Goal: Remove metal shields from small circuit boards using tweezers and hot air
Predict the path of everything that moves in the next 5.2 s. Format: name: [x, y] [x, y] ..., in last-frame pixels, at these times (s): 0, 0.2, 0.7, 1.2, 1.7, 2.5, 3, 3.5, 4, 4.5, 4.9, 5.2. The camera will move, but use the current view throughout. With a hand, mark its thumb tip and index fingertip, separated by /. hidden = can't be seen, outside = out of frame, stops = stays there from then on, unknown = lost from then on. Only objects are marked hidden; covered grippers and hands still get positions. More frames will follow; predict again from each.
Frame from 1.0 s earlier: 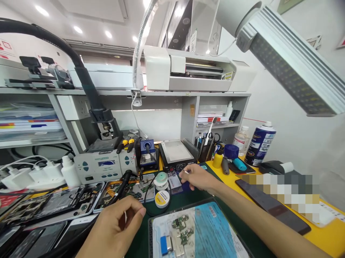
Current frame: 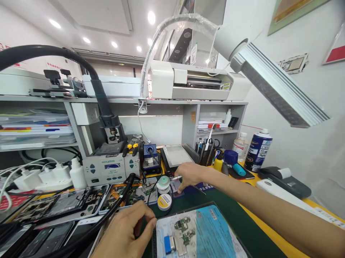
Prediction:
gold-handled craft knife: [177, 178] [175, 181] hidden hidden hidden hidden hidden hidden hidden [132, 139] stops
small round green-topped spool: [163, 181] [163, 181] [163, 181] [163, 181] [163, 181] [164, 183] [163, 184] [174, 173] [138, 142] [127, 144] stops
left hand: [155, 217]/[153, 229] [155, 216]/[152, 229] [153, 219]/[153, 227] [152, 219]/[156, 224] [151, 221]/[157, 225] [148, 222]/[154, 226] [148, 226]/[155, 228] [143, 217]/[150, 216] [144, 219]/[150, 215] [146, 222]/[151, 218] [145, 223]/[152, 220] [144, 220]/[150, 219]
right hand: [178, 194]/[179, 181] [180, 192]/[178, 183] [180, 193]/[183, 190] [182, 199]/[184, 195] [179, 199]/[177, 194] [160, 194]/[162, 181] [162, 193]/[163, 185] [175, 179]/[173, 168] [137, 149]/[139, 142] [127, 145]/[132, 145] stops

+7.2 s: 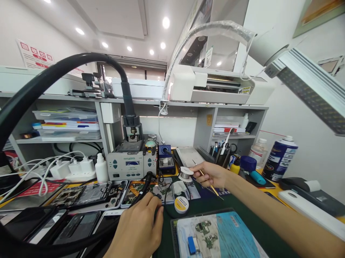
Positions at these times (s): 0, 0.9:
white solder wire spool: [186, 174] [181, 181]
right hand: [191, 171]/[195, 172] [183, 173]/[188, 178]

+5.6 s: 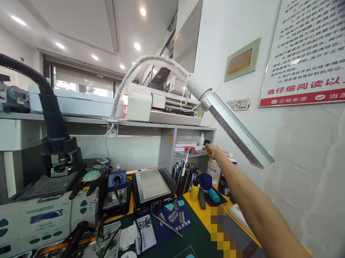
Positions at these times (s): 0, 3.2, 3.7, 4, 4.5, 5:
gold-handled craft knife: [210, 157] [180, 218] [179, 218] [183, 211] [191, 224] [198, 203]
right hand: [204, 143]/[204, 145] [175, 222]/[175, 227] [176, 222]/[174, 228] [174, 212]/[173, 218] [176, 204]/[171, 195] [183, 201]/[174, 197]

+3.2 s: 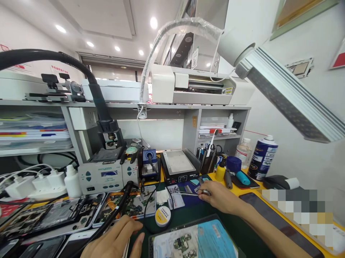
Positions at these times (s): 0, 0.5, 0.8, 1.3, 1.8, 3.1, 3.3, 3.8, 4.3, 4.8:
gold-handled craft knife: [205, 191] [204, 191] [209, 186] [217, 197] [225, 181] [209, 176] stops
small jar with yellow and white lid: [163, 216] [163, 216] [163, 216] [163, 216] [163, 216] [165, 215] [165, 214] [165, 213] [164, 214] [163, 208]
right hand: [201, 194]/[201, 198] [202, 194]/[200, 198] [200, 186]/[199, 190] [202, 179]/[197, 172] [209, 177]/[200, 174] [195, 183]/[196, 186] stops

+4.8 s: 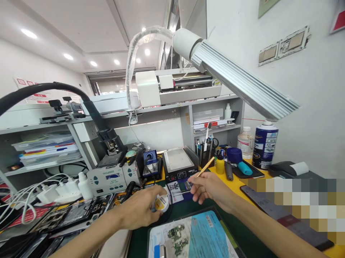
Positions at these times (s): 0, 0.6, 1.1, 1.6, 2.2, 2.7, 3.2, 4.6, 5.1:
gold-handled craft knife: [203, 170] [204, 186] [205, 187] [206, 187] [206, 188] [206, 189] [204, 188] [215, 176] [213, 177]
small jar with yellow and white lid: [162, 203] [176, 190] [178, 189] [178, 189] [178, 191] [178, 193] [178, 191] [138, 237] [136, 234]
left hand: [160, 212]/[167, 197] [183, 201]/[181, 186] [186, 203]/[184, 185] [183, 203]/[182, 183] [183, 205]/[183, 183] [183, 207]/[183, 183] [182, 203]/[183, 185] [134, 252]/[145, 228] [133, 250]/[142, 226]
right hand: [189, 180]/[190, 182] [184, 199]/[178, 185] [183, 200]/[180, 189] [183, 200]/[179, 190] [182, 202]/[179, 191] [182, 202]/[179, 193] [181, 200]/[178, 192] [193, 173]/[189, 178] [192, 175]/[189, 179]

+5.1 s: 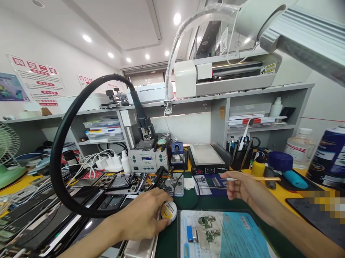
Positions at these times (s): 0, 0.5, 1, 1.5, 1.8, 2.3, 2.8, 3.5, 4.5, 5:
gold-handled craft knife: [253, 179] [253, 180] [252, 180] [252, 179] [251, 180] [250, 181] [233, 178] [237, 175] [240, 171] [243, 170]
small white wipe: [189, 183] [189, 183] [189, 183] [189, 183] [189, 183] [189, 183] [189, 183] [189, 183] [194, 187] [197, 189]
left hand: [167, 223]/[173, 206] [170, 227]/[175, 206] [155, 256]/[164, 217] outside/[161, 217] outside/[161, 219] [164, 253]/[169, 218] [188, 242]/[194, 232] [164, 207]/[172, 212] [194, 192]/[191, 192] [197, 175]/[196, 181]
right hand: [226, 172]/[221, 176] [226, 173]/[221, 176] [226, 173]/[222, 177] [225, 174]/[222, 177] [224, 174]/[220, 178] [223, 176]/[221, 179] [216, 185]/[213, 187] [220, 177]/[220, 183] [227, 172]/[222, 175] [227, 171]/[222, 172]

